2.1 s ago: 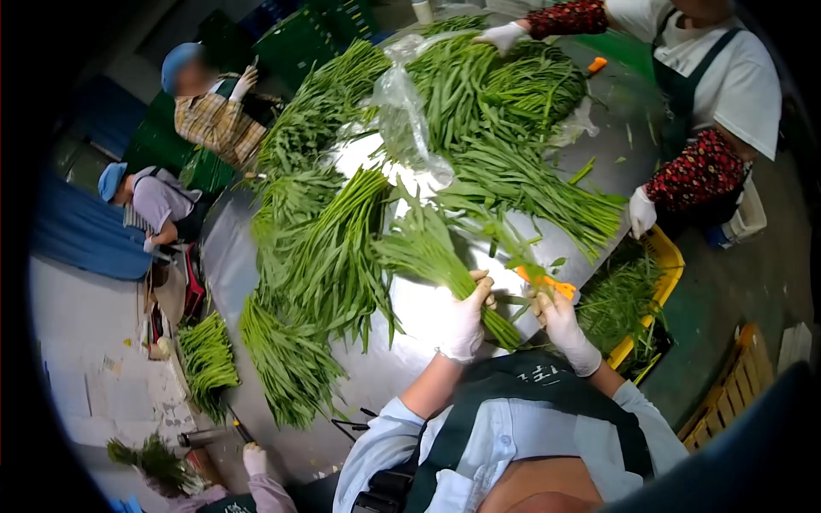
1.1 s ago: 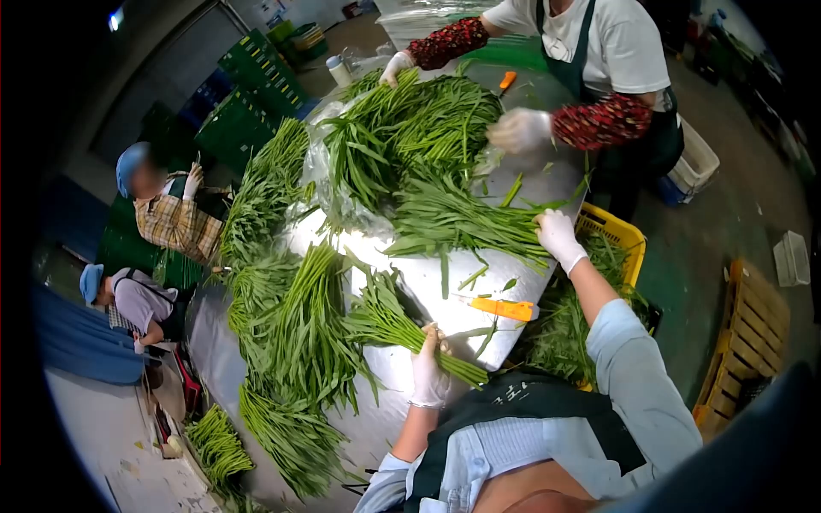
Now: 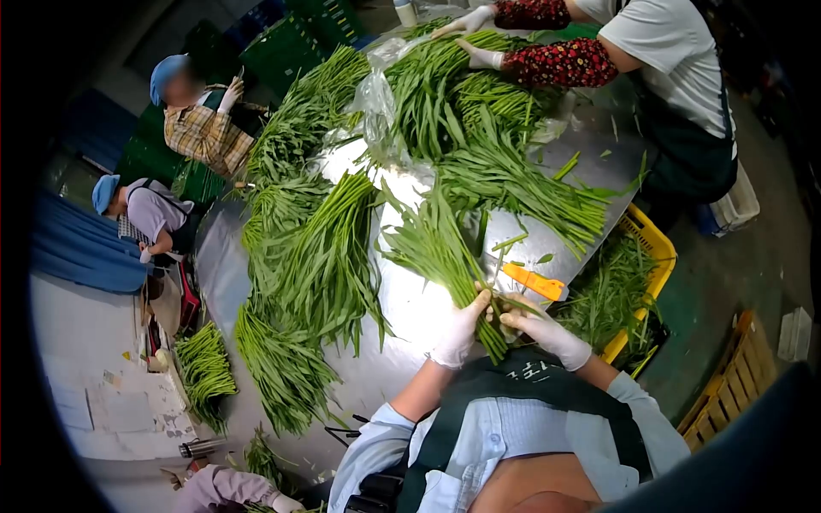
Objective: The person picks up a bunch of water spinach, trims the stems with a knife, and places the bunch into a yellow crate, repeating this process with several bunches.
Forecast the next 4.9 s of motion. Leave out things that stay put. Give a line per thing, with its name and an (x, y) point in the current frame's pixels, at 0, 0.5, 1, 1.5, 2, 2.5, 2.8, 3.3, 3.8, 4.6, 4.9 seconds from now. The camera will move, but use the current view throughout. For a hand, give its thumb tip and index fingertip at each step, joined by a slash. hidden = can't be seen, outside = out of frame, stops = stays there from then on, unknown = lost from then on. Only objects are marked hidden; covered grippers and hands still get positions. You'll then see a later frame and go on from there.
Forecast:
bunch of water spinach: (446, 263) (461, 260) (423, 266) (453, 265) (439, 274) (433, 273) (425, 273) (423, 262) (458, 249) (424, 259) (436, 267)
water spinach stalk: hidden hidden hidden hidden hidden (527, 189) (544, 194) (455, 268) hidden hidden hidden
left hand: (485, 293)/(489, 286) (504, 301)/(503, 295) (454, 276)/(454, 275) (485, 290)/(484, 291) (469, 289)/(479, 296) (465, 285)/(470, 292) (458, 281)/(460, 284) (463, 278)/(460, 272) (493, 295)/(495, 289) (457, 276)/(460, 272) (471, 278)/(474, 272)
right hand: (504, 314)/(497, 306) (508, 271)/(501, 266) (525, 319)/(520, 326) (498, 306)/(491, 292) (575, 255)/(581, 257) (576, 258)/(571, 253) (577, 261)/(572, 253) (502, 325)/(499, 316) (493, 274)/(488, 266) (592, 334)/(599, 317) (514, 337)/(516, 298)

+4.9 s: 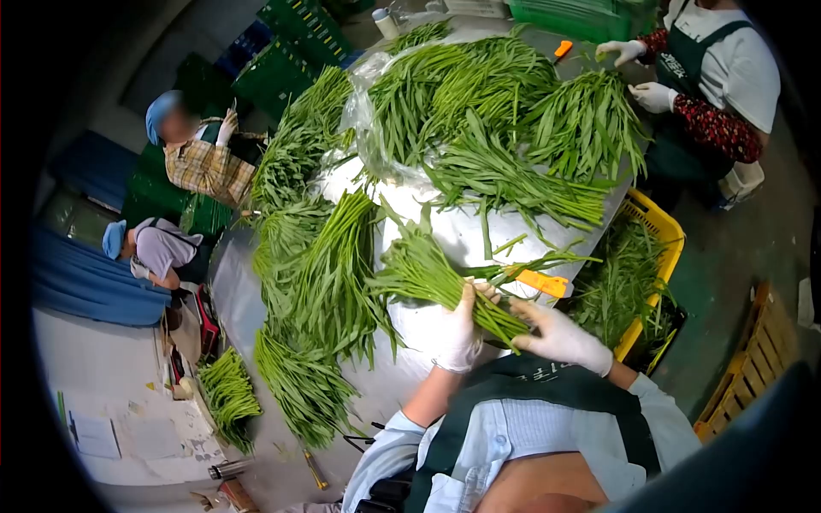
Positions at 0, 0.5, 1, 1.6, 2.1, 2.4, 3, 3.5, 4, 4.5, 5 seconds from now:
bunch of water spinach: (434, 278) (442, 280) (437, 278) (434, 281) (434, 273) (434, 273) (440, 276) (405, 281) (425, 279) stops
water spinach stalk: hidden hidden (530, 228) (532, 218) (465, 266) hidden hidden hidden hidden hidden hidden
left hand: (468, 285)/(471, 279) (472, 292)/(476, 295) (477, 292)/(479, 290) (477, 293)/(476, 290) (475, 294)/(481, 290) (475, 295)/(480, 290) (481, 296)/(482, 293) (443, 286)/(447, 282) (461, 290)/(466, 281) (450, 289)/(460, 290) (453, 289)/(458, 297)
right hand: (516, 340)/(515, 300) (547, 283)/(548, 273) (564, 271)/(571, 269) (549, 268)/(537, 282) (505, 317)/(500, 335) (507, 310)/(504, 318) (494, 297)/(491, 294) (568, 345)/(567, 336) (501, 326)/(501, 321) (556, 241)/(557, 239) (578, 207)/(579, 204)

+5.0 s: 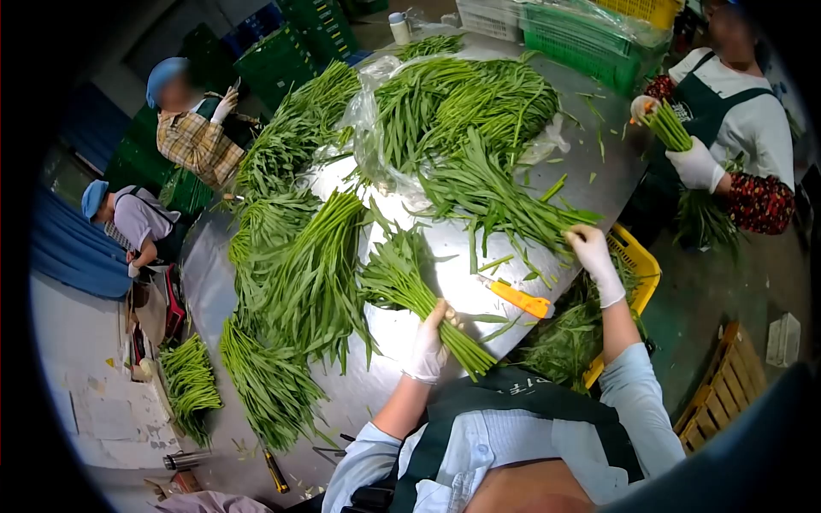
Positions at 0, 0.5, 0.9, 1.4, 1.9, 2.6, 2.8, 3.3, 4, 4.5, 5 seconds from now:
bunch of water spinach: (413, 290) (422, 290) (414, 296) (405, 294) (404, 290) (400, 291) (377, 320) (332, 384) (352, 406) (335, 370) (345, 378)
water spinach stalk: (532, 212) (627, 166) (620, 228) hidden hidden hidden hidden hidden hidden hidden hidden
left hand: (442, 301)/(445, 309) (446, 302)/(450, 304) (437, 300)/(441, 305) (434, 303)/(438, 304) (441, 299)/(442, 295) (451, 329)/(447, 317) (437, 343)/(436, 337) (383, 380)/(382, 375) (394, 402)/(396, 396) (416, 385)/(412, 373) (413, 387)/(411, 380)
right hand: (568, 234)/(569, 232) (619, 249)/(610, 240) (620, 280)/(625, 272) (544, 253)/(548, 245) (512, 285)/(502, 283) (446, 319)/(446, 317) (449, 322)/(440, 328) (508, 387)/(503, 380) (439, 411)/(434, 411) (415, 416)/(396, 389) (422, 401)/(405, 379)

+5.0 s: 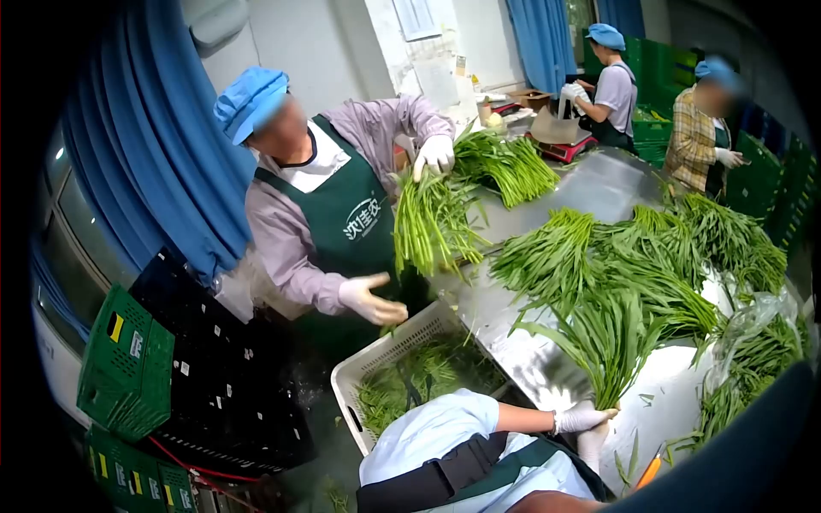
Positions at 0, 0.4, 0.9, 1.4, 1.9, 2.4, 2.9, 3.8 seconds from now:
bunch of water spinach: (609, 350) (609, 357) (606, 360) (635, 357) (680, 410) (681, 416) (675, 416) (680, 421)
left hand: (615, 412)/(616, 409) (613, 418)/(612, 418) (619, 416)/(620, 409) (645, 404)/(642, 406) (669, 436)/(665, 442) (666, 438)/(659, 443) (661, 441)/(655, 444) (659, 454)/(660, 454)
right hand: (580, 417)/(599, 401) (584, 417)/(604, 402) (584, 424)/(600, 411) (600, 430)/(617, 419) (625, 460)/(631, 462) (691, 507)/(689, 509) (692, 506)/(687, 511) (648, 460)/(648, 460)

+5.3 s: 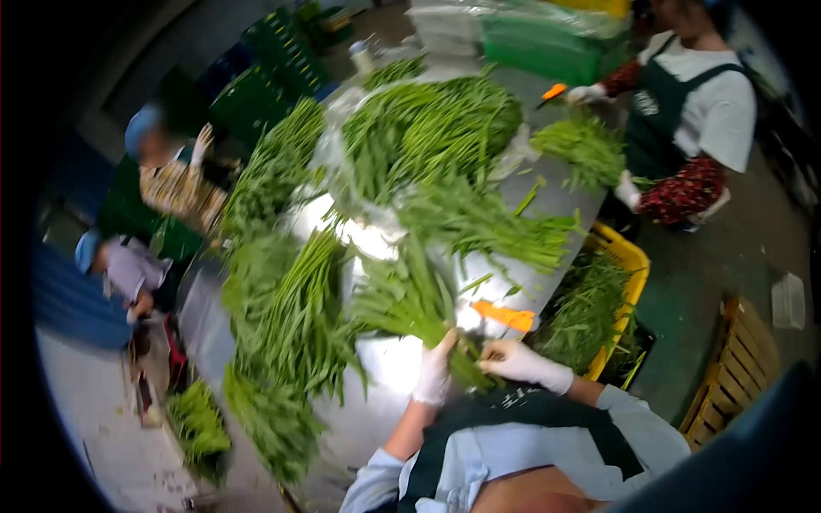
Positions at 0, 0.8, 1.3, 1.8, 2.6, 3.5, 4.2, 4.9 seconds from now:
bunch of water spinach: (421, 312) (446, 303) (450, 303) (414, 316) (411, 315) (405, 315) (418, 303) (409, 313)
left hand: (455, 333)/(451, 327) (474, 345)/(471, 334) (479, 346)/(482, 336) (443, 326)/(446, 320) (441, 326)/(445, 325) (433, 327)/(437, 325) (463, 332)/(462, 321) (440, 332)/(447, 328)
right hand: (479, 366)/(482, 363) (477, 321)/(471, 306) (497, 328)/(491, 333) (493, 355)/(491, 353) (546, 254)/(547, 254) (573, 221)/(565, 226) (469, 331)/(466, 327) (545, 255)/(547, 252)

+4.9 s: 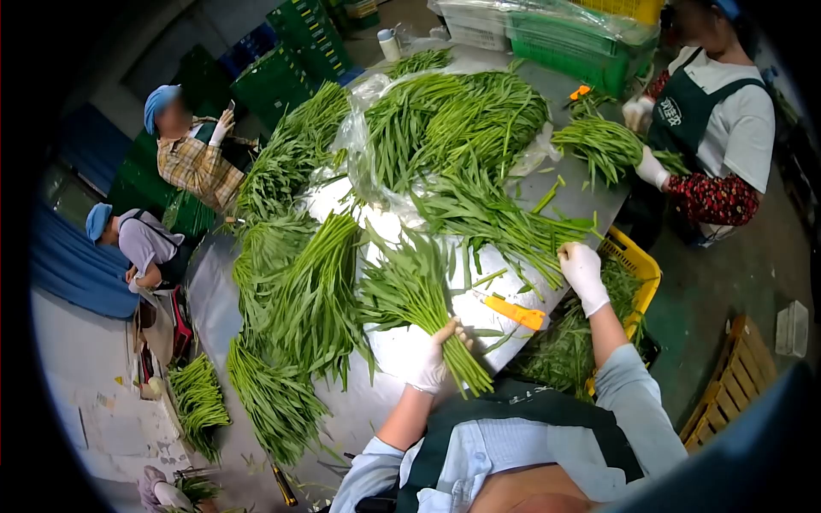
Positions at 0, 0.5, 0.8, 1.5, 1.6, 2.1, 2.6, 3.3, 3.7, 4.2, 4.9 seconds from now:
bunch of water spinach: (421, 301) (417, 302) (425, 301) (419, 303) (415, 302) (401, 295) (413, 297) (417, 306) (413, 303) stops
water spinach stalk: hidden hidden hidden (528, 213) (547, 188) hidden hidden hidden hidden hidden hidden
water spinach stalk: hidden hidden hidden hidden hidden hidden hidden hidden (541, 204) (563, 185) (430, 291)
left hand: (450, 323)/(457, 320) (444, 320)/(450, 315) (451, 326)/(461, 320) (441, 322)/(448, 320) (440, 321)/(444, 319) (446, 310)/(444, 304) (453, 318)/(452, 307) (443, 320)/(450, 312) (442, 322)/(449, 317) (444, 318)/(448, 318) (444, 313)/(444, 303)
right hand: (561, 255)/(563, 252) (579, 299)/(578, 299) (565, 248)/(568, 245) (584, 228)/(572, 218) (583, 233)/(573, 221) (477, 347)/(473, 334) (474, 294)/(466, 292) (574, 235)/(571, 233) (582, 223)/(584, 220) (583, 235)/(582, 219) (480, 332)/(472, 319)

